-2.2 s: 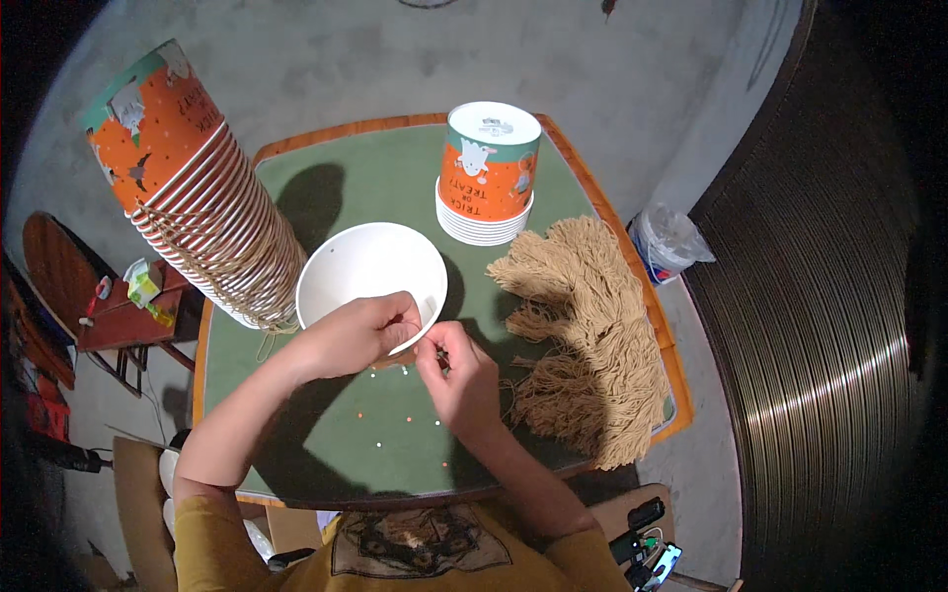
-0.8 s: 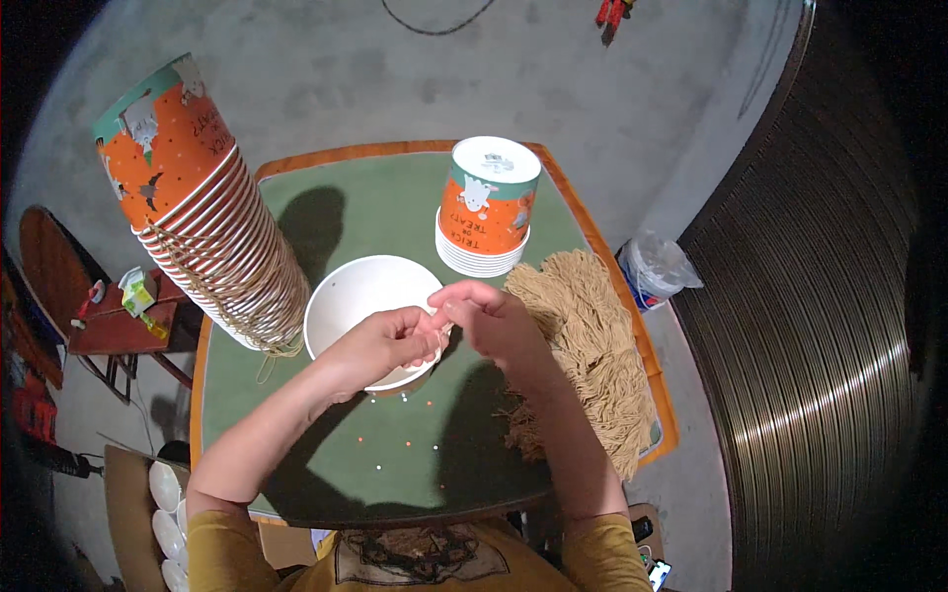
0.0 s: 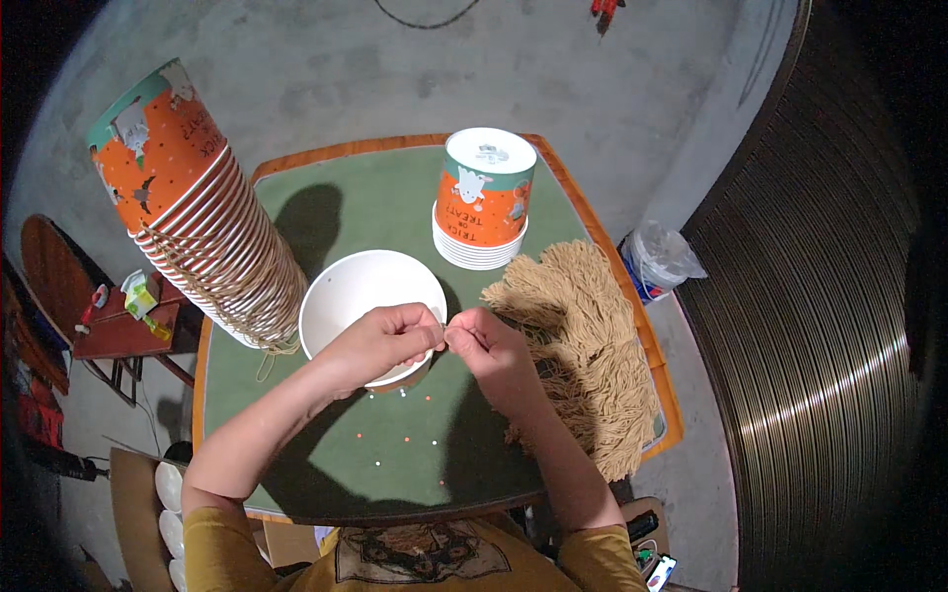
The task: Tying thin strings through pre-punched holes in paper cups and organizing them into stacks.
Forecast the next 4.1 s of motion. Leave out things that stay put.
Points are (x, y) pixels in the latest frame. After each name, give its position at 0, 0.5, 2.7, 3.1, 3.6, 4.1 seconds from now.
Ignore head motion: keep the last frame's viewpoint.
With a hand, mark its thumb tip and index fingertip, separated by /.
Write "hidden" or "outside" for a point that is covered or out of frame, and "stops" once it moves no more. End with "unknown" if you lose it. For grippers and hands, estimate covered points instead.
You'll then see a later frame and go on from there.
thin tan string: (446, 333) (431, 345) (441, 344) stops
left hand: (436, 343)/(437, 349) (425, 335)/(429, 332) (426, 346)/(426, 318) (429, 345)/(429, 310) (430, 347)/(429, 316) (432, 355)/(441, 317)
right hand: (452, 333)/(453, 333) (435, 349)/(431, 347) (440, 346)/(443, 343) (448, 356)/(448, 340) (448, 356)/(451, 345) (446, 353)/(449, 349)

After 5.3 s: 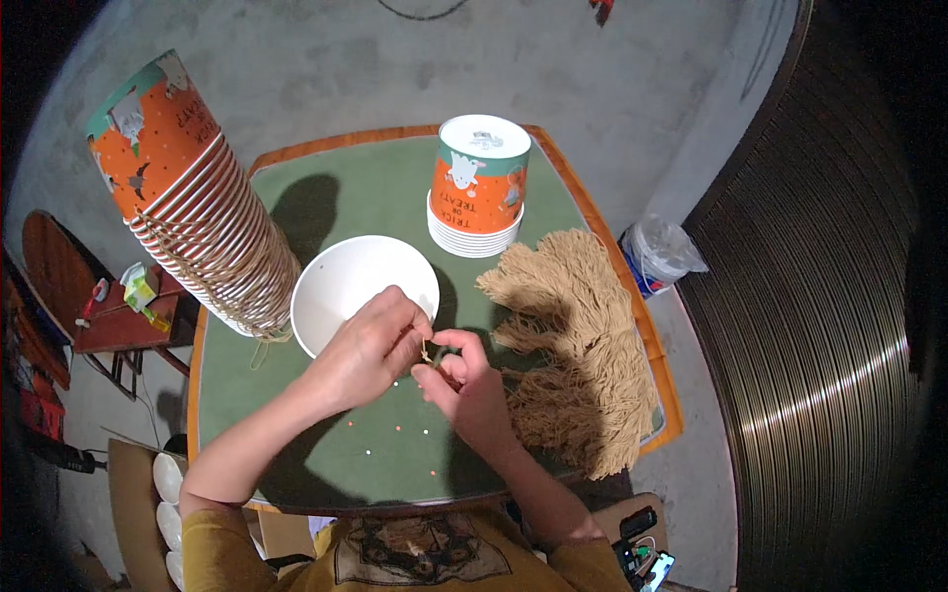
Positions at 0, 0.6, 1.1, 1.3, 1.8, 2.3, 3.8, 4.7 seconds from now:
orange paper cup with white interior: (364, 302) (364, 302) (364, 302) (364, 302) (364, 302) (368, 276) (379, 272) (368, 322)
thin tan string: (427, 354) (420, 350) (423, 355) (427, 359) (429, 374) (396, 409) (386, 407) (437, 324)
left hand: (419, 337)/(417, 335) (408, 325)/(404, 322) (411, 342)/(408, 336) (418, 359)/(419, 345) (419, 362)/(420, 350) (376, 369)/(378, 358) (383, 367)/(390, 360) (314, 367)/(300, 351)
right hand: (425, 364)/(433, 354) (415, 365)/(432, 350) (423, 371)/(434, 363) (431, 367)/(437, 366) (433, 376)/(435, 378) (405, 436)/(388, 441) (393, 464)/(388, 445) (479, 312)/(463, 304)

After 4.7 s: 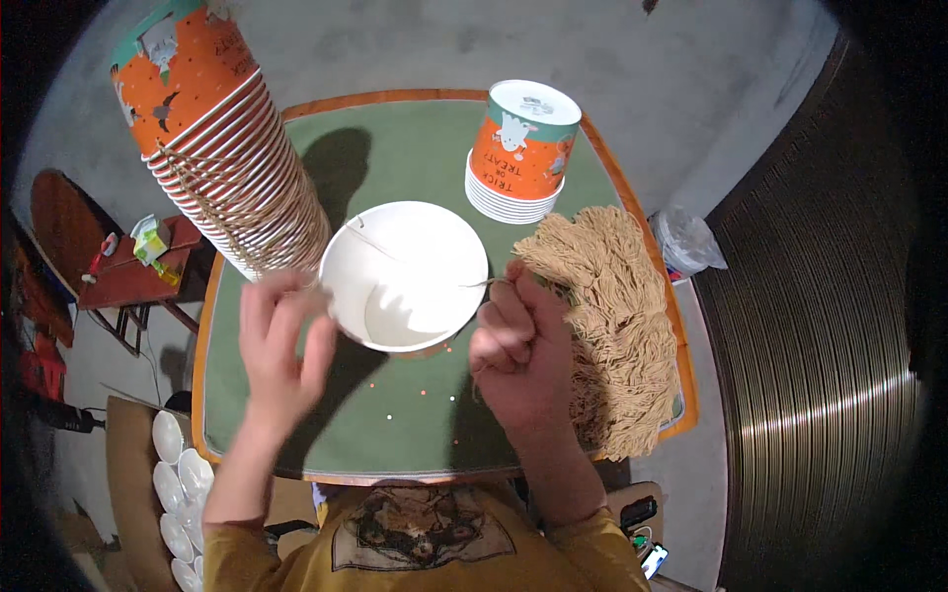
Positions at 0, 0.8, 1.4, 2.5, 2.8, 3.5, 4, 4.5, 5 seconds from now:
thin tan string: (481, 283) (475, 300) (478, 298) (462, 286) (452, 288) (458, 301) (464, 306) (476, 304) (465, 312)
left hand: (339, 323)/(326, 304) (459, 393)/(447, 382) (409, 359)/(410, 342) (434, 330)/(436, 326) (426, 302)/(419, 301) (459, 315)/(458, 317) (461, 317)/(459, 321) (467, 312)/(466, 317) (461, 316)/(468, 309)
right hand: (525, 274)/(512, 263) (468, 392)/(468, 356) (458, 368)/(470, 366) (450, 341)/(458, 337) (461, 351)/(467, 346) (461, 303)/(471, 298) (464, 296)/(467, 289) (476, 330)/(484, 316) (453, 346)/(461, 326)

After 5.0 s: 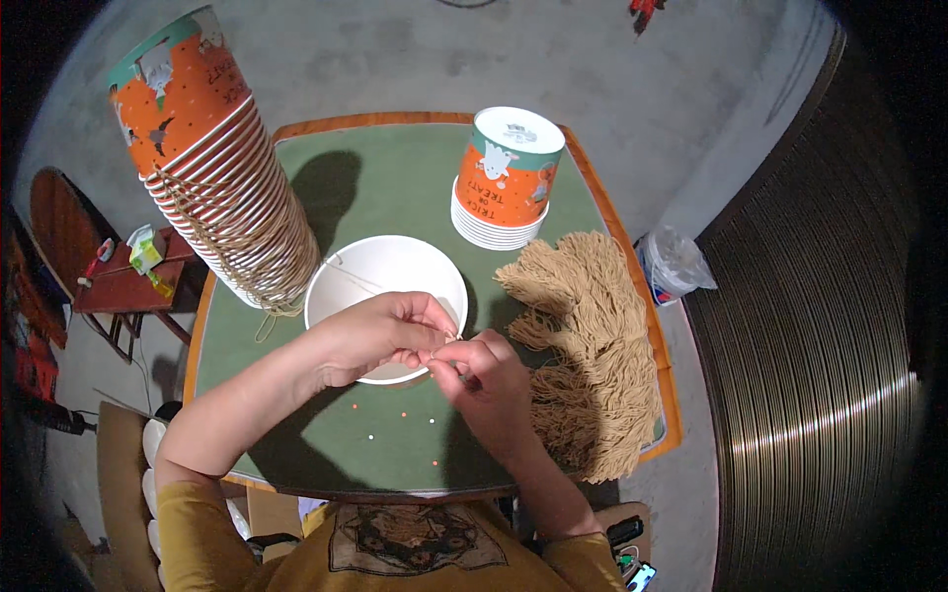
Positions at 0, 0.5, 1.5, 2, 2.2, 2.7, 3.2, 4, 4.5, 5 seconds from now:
left hand: (444, 342)/(450, 336) (432, 346)/(445, 332) (436, 359)/(459, 337) (434, 356)/(432, 343) (431, 356)/(425, 345) (429, 356)/(423, 345) (429, 358)/(424, 346) (433, 357)/(443, 315) (432, 347)/(439, 309) (440, 352)/(445, 318)
right hand: (435, 371)/(443, 352) (450, 367)/(455, 349) (446, 358)/(457, 350) (443, 360)/(461, 352) (440, 362)/(458, 355) (440, 362)/(455, 357) (440, 364)/(451, 357) (441, 355)/(450, 354) (446, 352)/(451, 348) (449, 358)/(462, 343)

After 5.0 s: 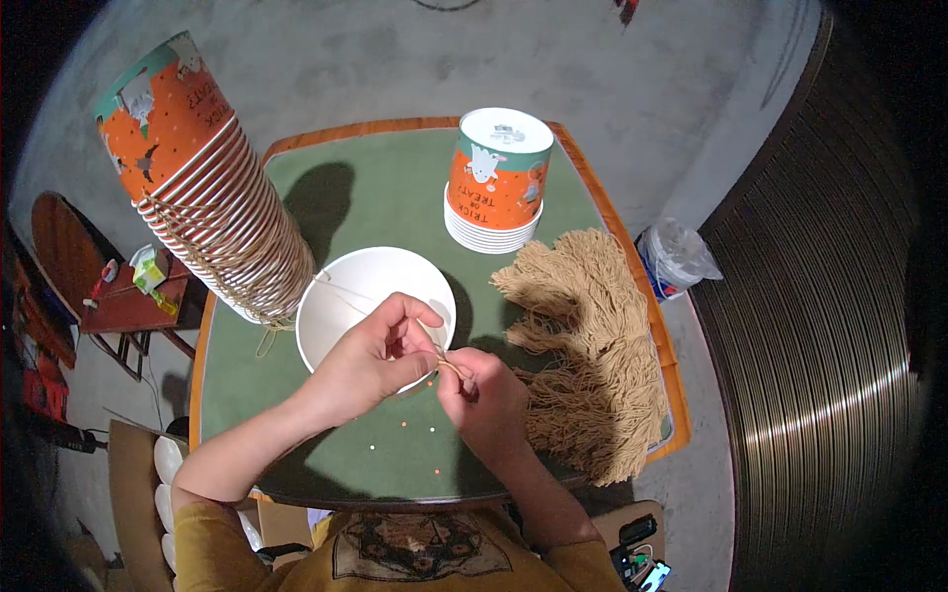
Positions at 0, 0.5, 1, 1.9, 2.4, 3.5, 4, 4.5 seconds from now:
thin tan string: (443, 360) (439, 362) (444, 358) (438, 357) (439, 359) (445, 348) (431, 300) (455, 336)
left hand: (432, 362)/(435, 327) (429, 362)/(432, 323) (430, 357)/(434, 317) (429, 364)/(441, 330) (424, 360)/(433, 347) (429, 349)/(430, 347) (442, 349)/(444, 352) (443, 348)/(443, 351)
right hand: (443, 367)/(454, 352) (438, 367)/(455, 354) (446, 363)/(452, 352) (441, 361)/(450, 353) (444, 363)/(448, 360) (462, 343)/(459, 330) (452, 320)/(450, 307) (455, 372)/(464, 359)

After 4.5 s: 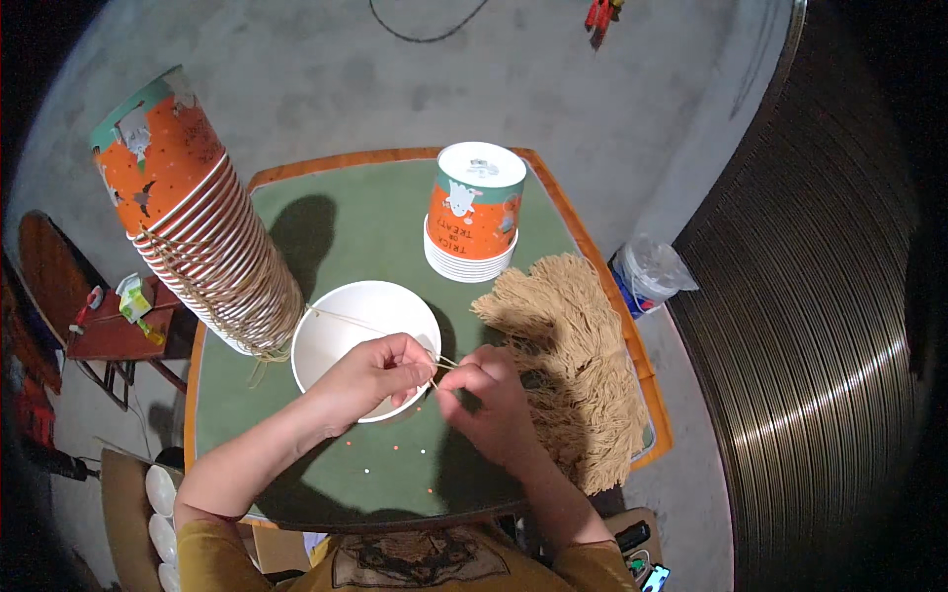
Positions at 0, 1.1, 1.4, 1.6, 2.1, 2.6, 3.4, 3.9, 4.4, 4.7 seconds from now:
thin tan string: (441, 363) (431, 373) (430, 376) (430, 376) (427, 385) (427, 387) (428, 378) stops
left hand: (431, 374)/(431, 377) (414, 382)/(422, 364) (419, 381)/(429, 359) (420, 388)/(427, 370) (409, 389)/(413, 373) (417, 390)/(413, 381) (418, 385)/(418, 350) (423, 386)/(422, 349) (424, 382)/(424, 346) (426, 390)/(436, 344)
right hand: (443, 396)/(451, 384) (449, 374)/(448, 367) (432, 383)/(439, 374) (434, 385)/(440, 380) (430, 392)/(442, 381) (428, 395)/(440, 384) (432, 389)/(444, 374) (440, 388)/(442, 374) (443, 383)/(441, 383) (445, 380)/(441, 381)

